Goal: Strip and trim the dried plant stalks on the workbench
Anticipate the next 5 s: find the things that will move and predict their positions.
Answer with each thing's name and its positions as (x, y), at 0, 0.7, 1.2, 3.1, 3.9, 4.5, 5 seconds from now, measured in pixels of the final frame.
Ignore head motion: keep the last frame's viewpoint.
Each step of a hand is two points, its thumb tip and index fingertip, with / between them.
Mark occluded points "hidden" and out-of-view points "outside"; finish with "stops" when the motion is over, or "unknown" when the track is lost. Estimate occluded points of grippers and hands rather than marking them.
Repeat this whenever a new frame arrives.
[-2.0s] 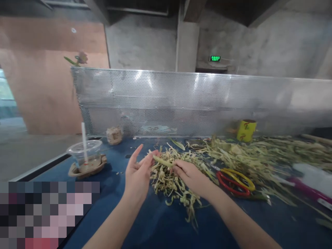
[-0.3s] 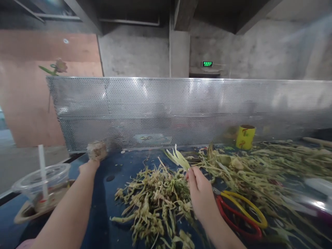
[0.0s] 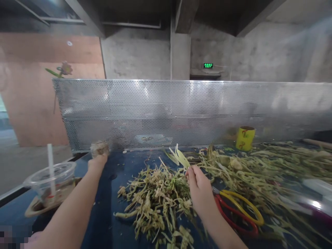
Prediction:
small bunch of pale green leaves: (182, 159) (165, 178) (160, 184) (140, 222) outside (139, 221) (129, 230)
right hand: (189, 169)/(187, 179) (156, 204)/(165, 172) (157, 205)/(151, 212) (154, 222)/(156, 222) (155, 228)/(158, 231) (161, 212)/(156, 212) (139, 247)/outside

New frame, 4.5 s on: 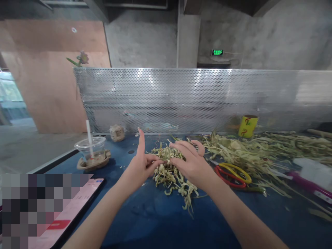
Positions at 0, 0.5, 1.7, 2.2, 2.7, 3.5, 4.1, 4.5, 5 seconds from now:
small bunch of pale green leaves: (162, 165) (157, 167) (161, 168) (155, 182) (164, 163) (157, 178) (160, 176) (165, 168) (152, 182)
left hand: (163, 162)/(139, 132) (160, 157)/(136, 131) (169, 161)/(131, 139) (167, 158)/(145, 142) (167, 159)/(133, 137) (163, 157)/(143, 145) (167, 158)/(138, 139) (171, 165)/(139, 136) (162, 158)/(138, 141)
right hand: (176, 160)/(172, 162) (163, 177)/(156, 179) (172, 158)/(171, 161) (171, 158)/(173, 162) (172, 158)/(172, 161) (170, 158)/(169, 159) (170, 158)/(175, 163) (171, 160)/(175, 156) (169, 164)/(173, 160)

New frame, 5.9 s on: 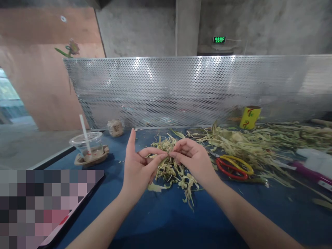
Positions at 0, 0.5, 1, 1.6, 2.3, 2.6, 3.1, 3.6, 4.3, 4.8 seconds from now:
small bunch of pale green leaves: (157, 173) (162, 160) (161, 155) (158, 173) (163, 166) (164, 168) (163, 172) (160, 178) (160, 173) (158, 175)
left hand: (165, 153)/(132, 129) (166, 158)/(129, 127) (165, 156)/(117, 126) (165, 155)/(131, 127) (167, 159)/(127, 131) unknown
right hand: (170, 154)/(174, 151) (172, 155)/(167, 154) (169, 161)/(165, 160) (169, 160)/(170, 162) (171, 153)/(169, 155) (171, 153)/(169, 152) (171, 154)/(169, 154) (171, 153)/(170, 155) (169, 159)/(171, 159) (171, 158)/(171, 159)

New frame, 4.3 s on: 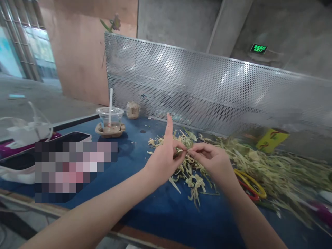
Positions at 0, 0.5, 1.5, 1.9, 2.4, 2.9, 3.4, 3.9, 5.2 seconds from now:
small bunch of pale green leaves: (177, 163) (175, 164) (172, 166) (174, 162) (176, 160) (177, 165) (178, 168) (179, 163) (176, 165)
left hand: (185, 152)/(166, 116) (184, 151)/(165, 118) (189, 155)/(165, 125) (186, 154)/(164, 122) (188, 154)/(167, 124) (189, 149)/(164, 118) (190, 149)/(167, 117) (185, 146)/(167, 114) (188, 148)/(174, 117)
right hand: (189, 152)/(190, 153) (191, 153)/(191, 153) (189, 152)/(194, 152) (190, 155)/(191, 154) (194, 157)/(190, 160) (197, 162)/(196, 168) (200, 161)/(197, 170) (200, 156)/(198, 164) (190, 152)/(193, 162)

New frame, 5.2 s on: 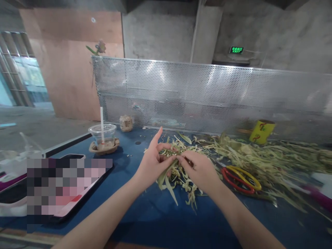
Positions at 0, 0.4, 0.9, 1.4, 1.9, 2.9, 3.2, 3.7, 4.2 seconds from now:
small bunch of pale green leaves: (167, 173) (169, 168) (170, 168) (165, 167) (169, 169) (174, 181) (182, 193) (187, 189) (185, 192)
left hand: (176, 155)/(161, 127) (177, 156)/(156, 128) (173, 152)/(156, 133) (172, 151)/(163, 142) (174, 150)/(167, 144) (178, 163)/(157, 121) (184, 179)/(165, 124) (182, 177)/(170, 123) (181, 173)/(167, 123)
right hand: (180, 157)/(184, 167) (180, 160)/(182, 168) (180, 160)/(178, 165) (178, 164)/(175, 166) (180, 158)/(177, 156) (180, 165)/(181, 165) (183, 179)/(183, 176) (184, 174)/(185, 172) (184, 174)/(185, 172)

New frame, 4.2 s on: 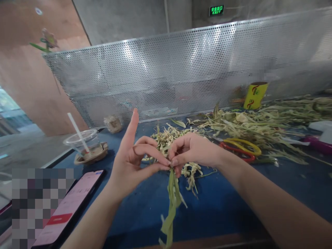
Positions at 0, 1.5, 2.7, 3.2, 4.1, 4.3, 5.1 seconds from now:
small bunch of pale green leaves: (173, 188) (167, 176) (173, 177) (149, 189) (171, 171) (171, 171) (174, 168)
left hand: (167, 166)/(135, 112) (162, 153)/(122, 108) (163, 152)/(129, 120) (161, 159)/(162, 140) (158, 154)/(143, 121) (160, 154)/(161, 146) (160, 148)/(125, 125)
right hand: (170, 166)/(171, 164) (166, 152)/(165, 157) (166, 148)/(162, 151) (168, 164)/(160, 164) (167, 152)/(160, 153) (167, 151)/(163, 154) (173, 148)/(172, 152)

